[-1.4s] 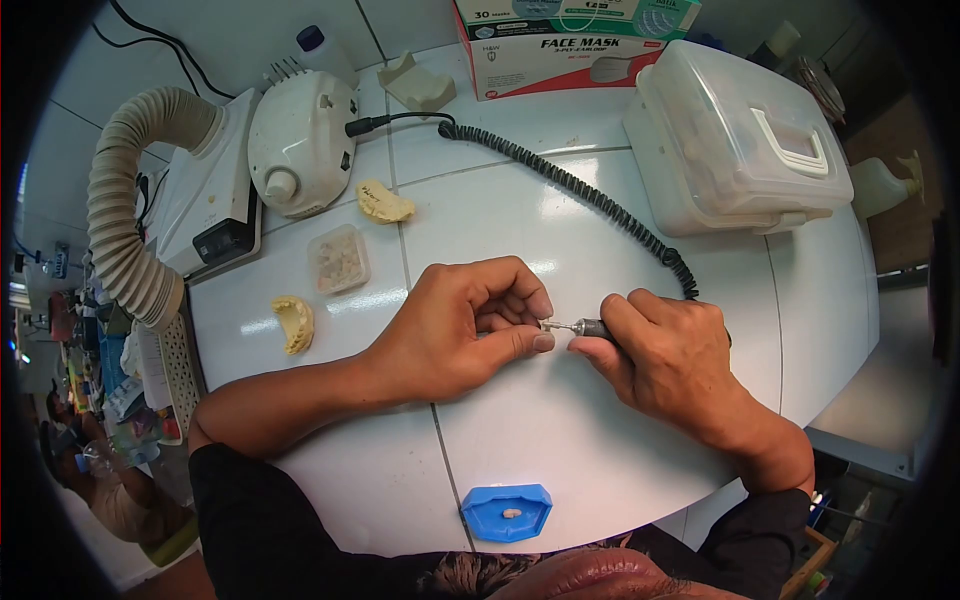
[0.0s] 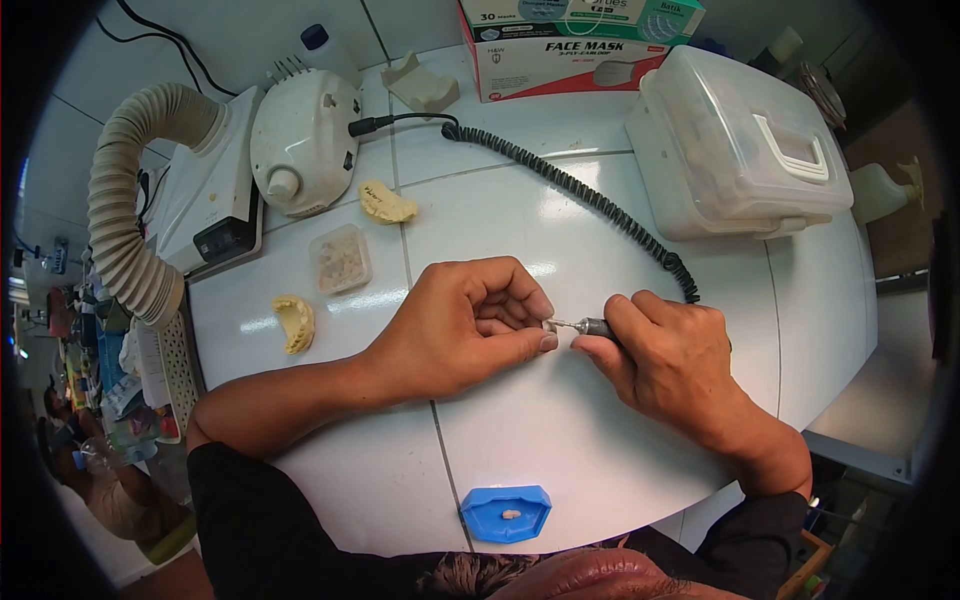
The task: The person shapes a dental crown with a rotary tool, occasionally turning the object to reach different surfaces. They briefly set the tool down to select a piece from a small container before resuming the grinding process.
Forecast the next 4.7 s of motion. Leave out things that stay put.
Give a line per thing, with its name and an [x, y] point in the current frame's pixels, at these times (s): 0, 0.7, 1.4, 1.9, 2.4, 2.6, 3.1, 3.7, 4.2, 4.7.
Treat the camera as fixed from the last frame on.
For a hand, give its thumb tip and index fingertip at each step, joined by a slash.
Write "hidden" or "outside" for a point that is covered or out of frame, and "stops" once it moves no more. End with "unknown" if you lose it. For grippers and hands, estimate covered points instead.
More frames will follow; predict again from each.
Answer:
small ivory dental crown: [547, 325] [548, 325] [545, 305] [545, 308] [557, 337] [564, 363] [558, 360] [531, 281] [550, 305] [549, 317]
rotary handpiece with coiled cord: hidden [599, 328] [623, 305] [625, 308] [624, 322] [626, 315] [627, 323] [622, 322] [626, 322] [616, 328]
left hand: [543, 345]/[538, 318] [542, 343]/[538, 319] [541, 317]/[538, 293] [541, 318]/[537, 299] [550, 349]/[552, 336] [555, 365]/[544, 362] [549, 365]/[546, 358] [523, 271]/[534, 281] [542, 312]/[555, 287] [543, 330]/[553, 310]

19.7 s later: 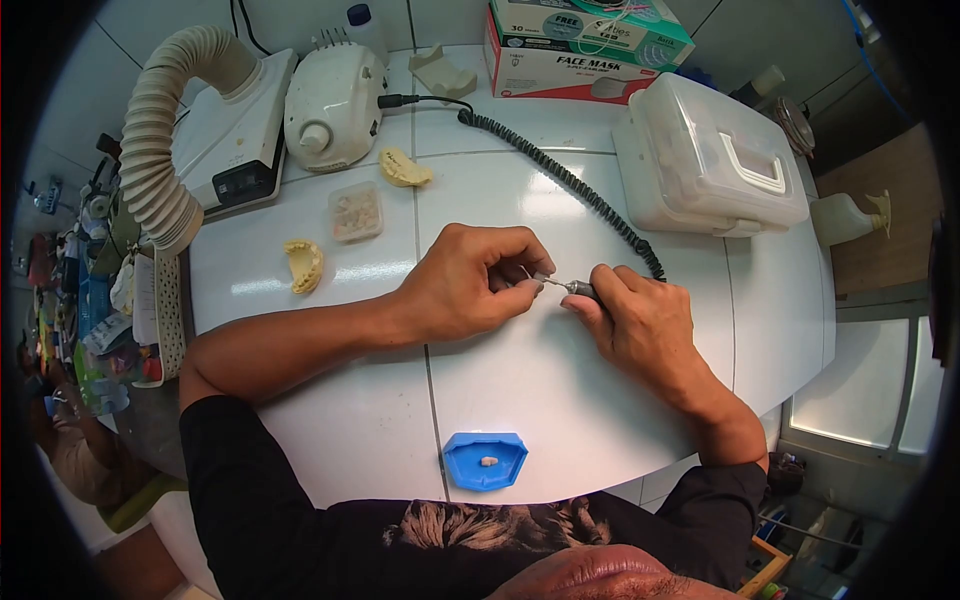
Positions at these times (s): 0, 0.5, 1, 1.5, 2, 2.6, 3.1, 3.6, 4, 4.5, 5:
left hand: [534, 288]/[542, 273] [536, 292]/[545, 277] [533, 292]/[549, 258] [532, 293]/[550, 242] [527, 295]/[554, 250] stops

